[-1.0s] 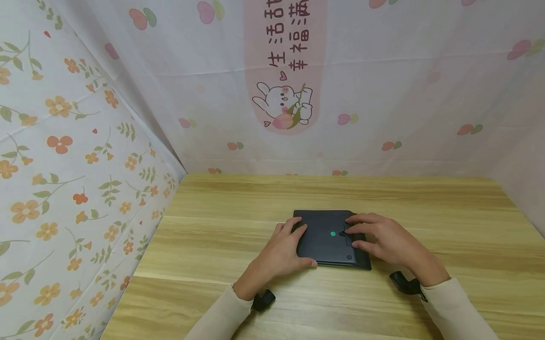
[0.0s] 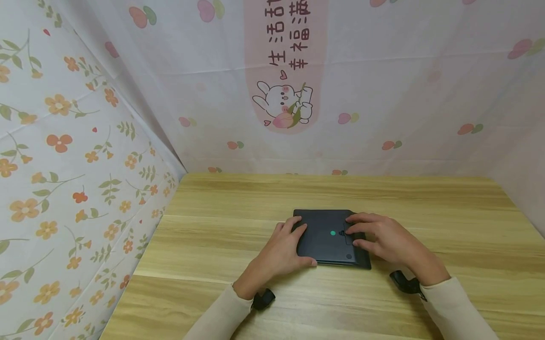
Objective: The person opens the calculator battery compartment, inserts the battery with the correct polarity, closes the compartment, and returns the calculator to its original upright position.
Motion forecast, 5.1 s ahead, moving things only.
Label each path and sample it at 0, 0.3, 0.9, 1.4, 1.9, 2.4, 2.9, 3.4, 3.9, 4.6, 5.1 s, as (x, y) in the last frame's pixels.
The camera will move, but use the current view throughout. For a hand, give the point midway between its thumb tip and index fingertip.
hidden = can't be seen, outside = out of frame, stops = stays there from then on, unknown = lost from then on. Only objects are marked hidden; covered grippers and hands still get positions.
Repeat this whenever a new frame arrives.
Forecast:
right hand: (353, 241) (354, 241) (355, 241) (355, 242) (354, 241) (354, 233) (357, 243) (358, 244) (359, 244) (360, 243) (364, 236)

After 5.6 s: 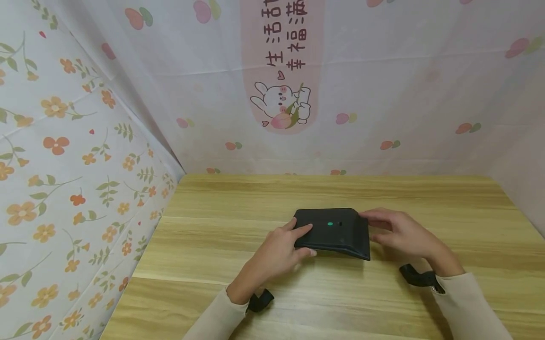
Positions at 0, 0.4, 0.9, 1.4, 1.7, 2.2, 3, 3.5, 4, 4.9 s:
dark gray desktop calculator: (331, 231) (332, 229) (331, 221) (330, 212) (330, 210) (330, 213) (330, 217) (333, 223) (332, 231) (333, 237)
left hand: (317, 239) (316, 234) (312, 224) (306, 216) (303, 212) (301, 214) (303, 217) (304, 222) (309, 242) (306, 253)
right hand: (367, 226) (368, 222) (369, 220) (370, 217) (373, 216) (375, 214) (373, 208) (372, 207) (371, 211) (369, 218)

